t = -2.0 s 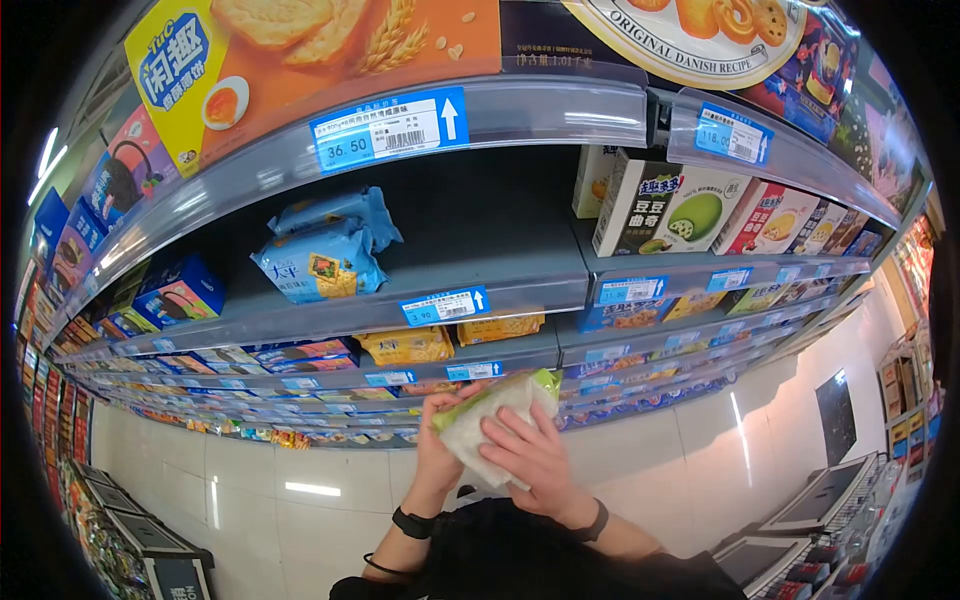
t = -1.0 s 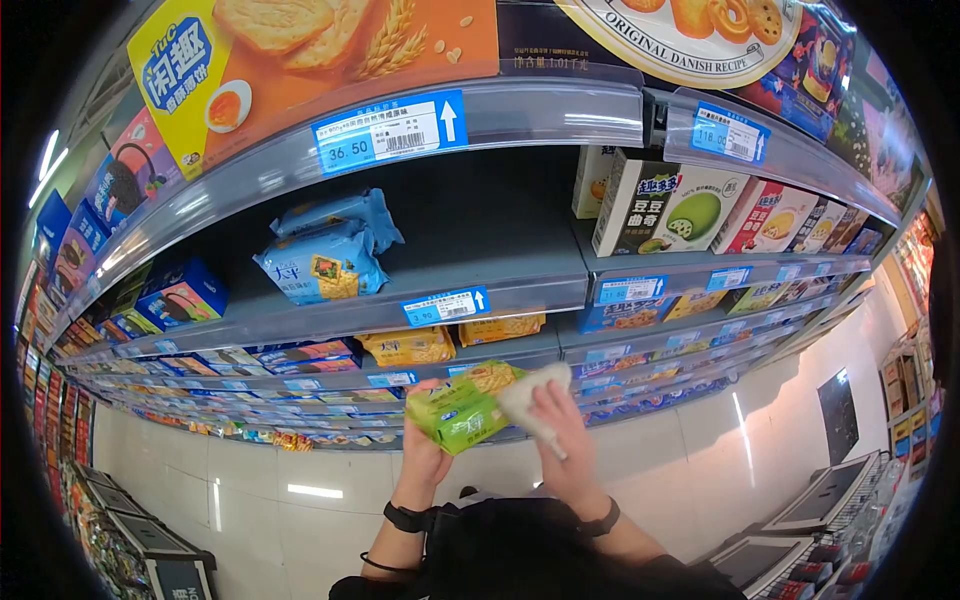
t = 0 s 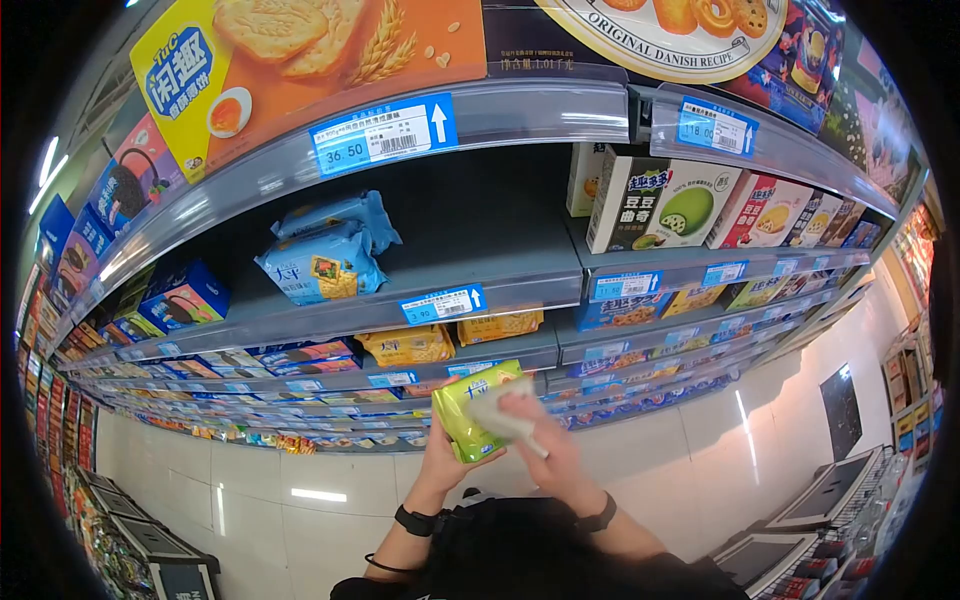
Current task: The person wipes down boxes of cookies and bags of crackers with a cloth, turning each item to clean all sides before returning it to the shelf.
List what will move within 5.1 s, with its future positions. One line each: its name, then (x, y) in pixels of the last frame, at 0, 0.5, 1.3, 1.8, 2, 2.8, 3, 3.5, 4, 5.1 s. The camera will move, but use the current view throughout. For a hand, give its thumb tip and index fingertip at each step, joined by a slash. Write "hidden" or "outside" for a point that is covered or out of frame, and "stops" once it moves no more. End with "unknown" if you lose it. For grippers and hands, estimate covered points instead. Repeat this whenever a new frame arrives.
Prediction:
green cracker bag: (477, 411) (485, 416) (478, 397) (481, 416) (490, 397) (469, 394) (460, 388) (464, 381) (473, 347) (478, 222)
off-white cleaning cloth: (504, 412) (522, 392) (499, 414) (511, 390) (485, 437) (516, 409) (507, 415) (536, 427) (534, 417) (494, 308)
left hand: (506, 457)/(460, 381) (498, 458)/(458, 376) (499, 438)/(481, 399) (489, 436)/(469, 392) (491, 439)/(474, 394) (470, 417)/(473, 391) (464, 413)/(465, 388) (473, 418)/(390, 375) (462, 403)/(404, 363) (436, 283)/(427, 257)
right hand: (513, 440)/(504, 413) (522, 420)/(516, 392) (520, 437)/(503, 412) (528, 420)/(509, 401) (509, 451)/(478, 439) (522, 438)/(512, 412) (523, 437)/(514, 415) (546, 432)/(530, 417) (552, 421)/(531, 401) (506, 300)/(497, 281)

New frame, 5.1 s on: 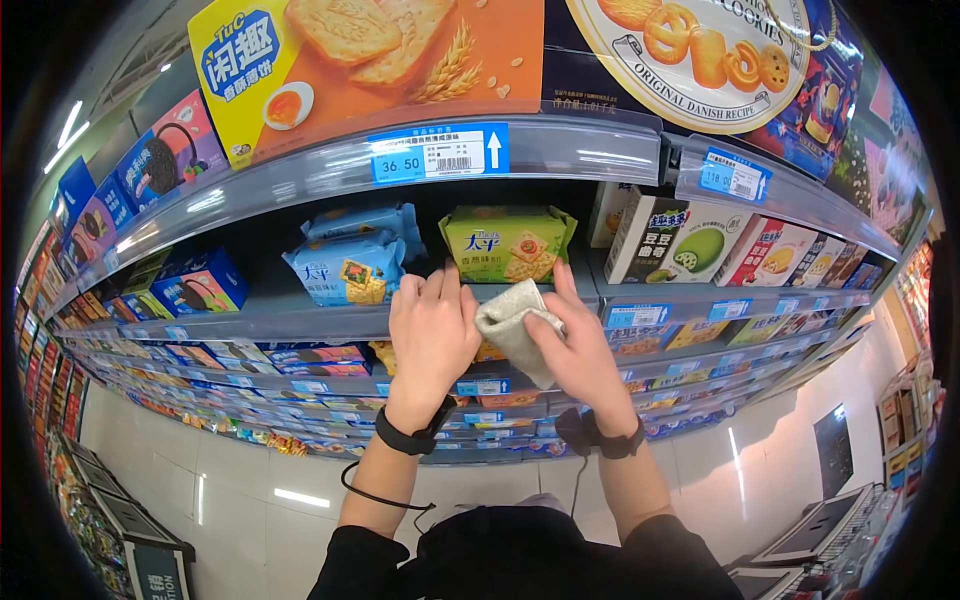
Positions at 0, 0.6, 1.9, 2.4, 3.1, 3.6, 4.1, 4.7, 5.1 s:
off-white cleaning cloth: (519, 327) (473, 344) (471, 450) (497, 479) (345, 428) (365, 418) (375, 430) (321, 464) (320, 460)
light blue cracker bag: (345, 270) (345, 270) (425, 431) (400, 449) (346, 435) (362, 434) (376, 437) (391, 418) (379, 415)
left hand: (464, 298)/(457, 273) (333, 306)/(310, 278) (404, 490)/(379, 394) (413, 503)/(396, 457) (352, 479)/(342, 429) (365, 472)/(357, 421) (384, 475)/(373, 420) (356, 462)/(375, 432) (358, 457)/(367, 425)
right hand: (532, 320)/(523, 302) (490, 342)/(474, 317) (482, 440)/(469, 426) (528, 471)/(516, 447) (350, 472)/(325, 438) (367, 455)/(353, 419) (377, 469)/(355, 437) (345, 490)/(313, 468) (347, 486)/(315, 461)

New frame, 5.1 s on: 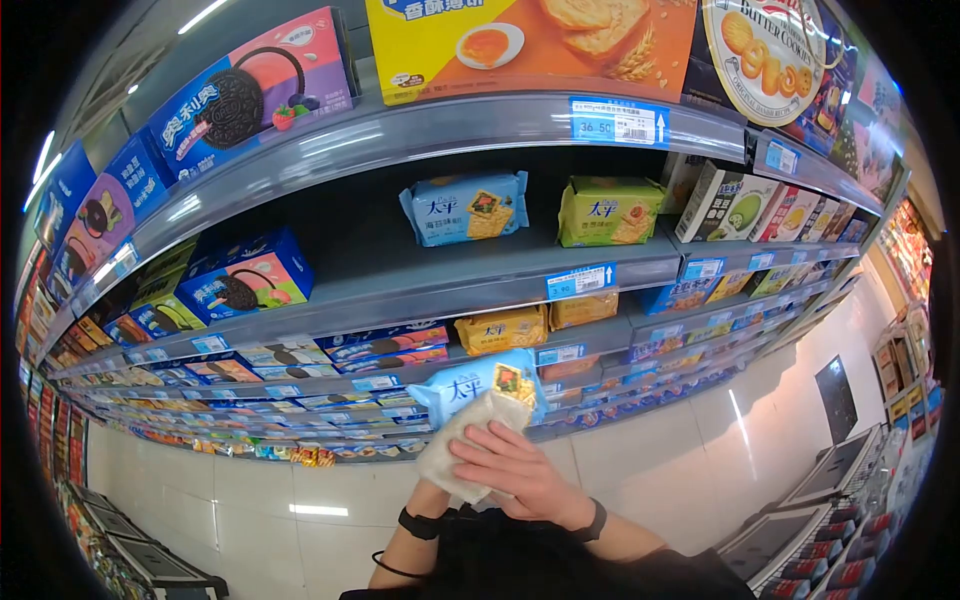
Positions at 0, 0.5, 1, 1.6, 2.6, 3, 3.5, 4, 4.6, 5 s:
off-white cleaning cloth: (470, 447) (538, 394) (523, 384) (526, 384) (489, 416) (485, 413) (493, 402) (532, 383) (495, 416) (491, 415)
light blue cracker bag: (478, 394) (459, 396) (467, 418) (461, 391) (475, 409) (471, 411) (458, 407) (479, 408) (468, 421) (461, 420)
left hand: (474, 441)/(469, 408) (470, 426)/(451, 384) (484, 430)/(453, 392) (482, 419)/(443, 378) (500, 454)/(447, 378) (487, 460)/(438, 395) (484, 454)/(464, 408) (491, 442)/(456, 396) (495, 442)/(462, 405) (491, 440)/(457, 406)
right hand: (502, 468)/(469, 449) (544, 423)/(534, 397) (531, 419)/(521, 390) (533, 413)/(525, 383) (508, 444)/(492, 421) (504, 440)/(487, 413) (501, 442)/(487, 409) (535, 412)/(528, 382) (514, 440)/(504, 411) (511, 437)/(501, 407)

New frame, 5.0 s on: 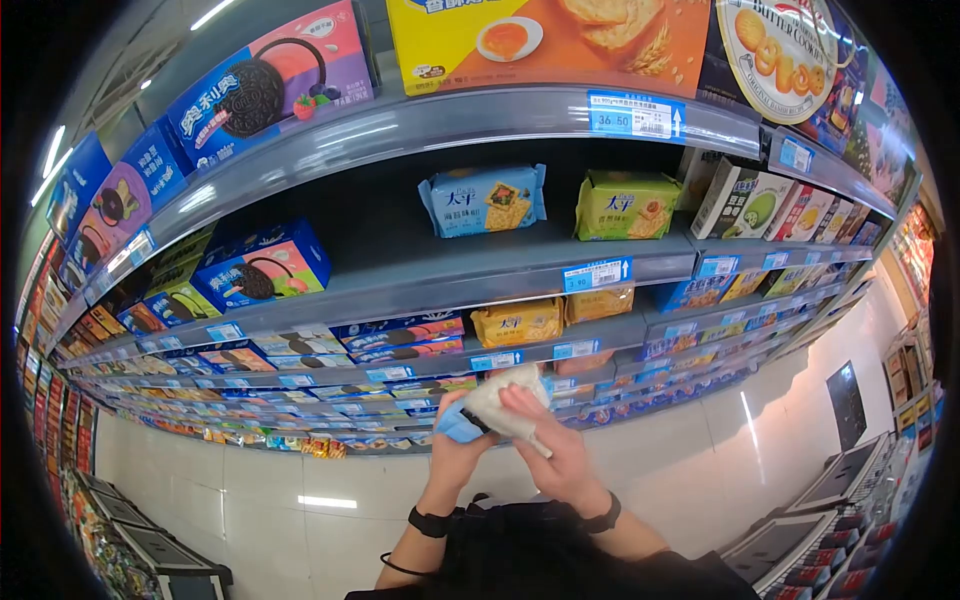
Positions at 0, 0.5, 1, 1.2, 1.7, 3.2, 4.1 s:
off-white cleaning cloth: (506, 405) (518, 392) (503, 409) (556, 377) (513, 391) (584, 379) (559, 385)
light blue cracker bag: (475, 411) (474, 406) (461, 399) (463, 397) (485, 415) (442, 395) (453, 397)
left hand: (504, 432)/(471, 396) (501, 426)/(465, 392) (487, 424)/(445, 382) (488, 427)/(441, 386) (511, 449)/(466, 386) (433, 415)/(432, 383) (419, 412)/(437, 381)
right hand: (525, 427)/(516, 398) (530, 421)/(521, 392) (523, 429)/(513, 401) (550, 405)/(543, 378) (523, 425)/(513, 393) (596, 386)/(585, 368) (567, 399)/(561, 374)

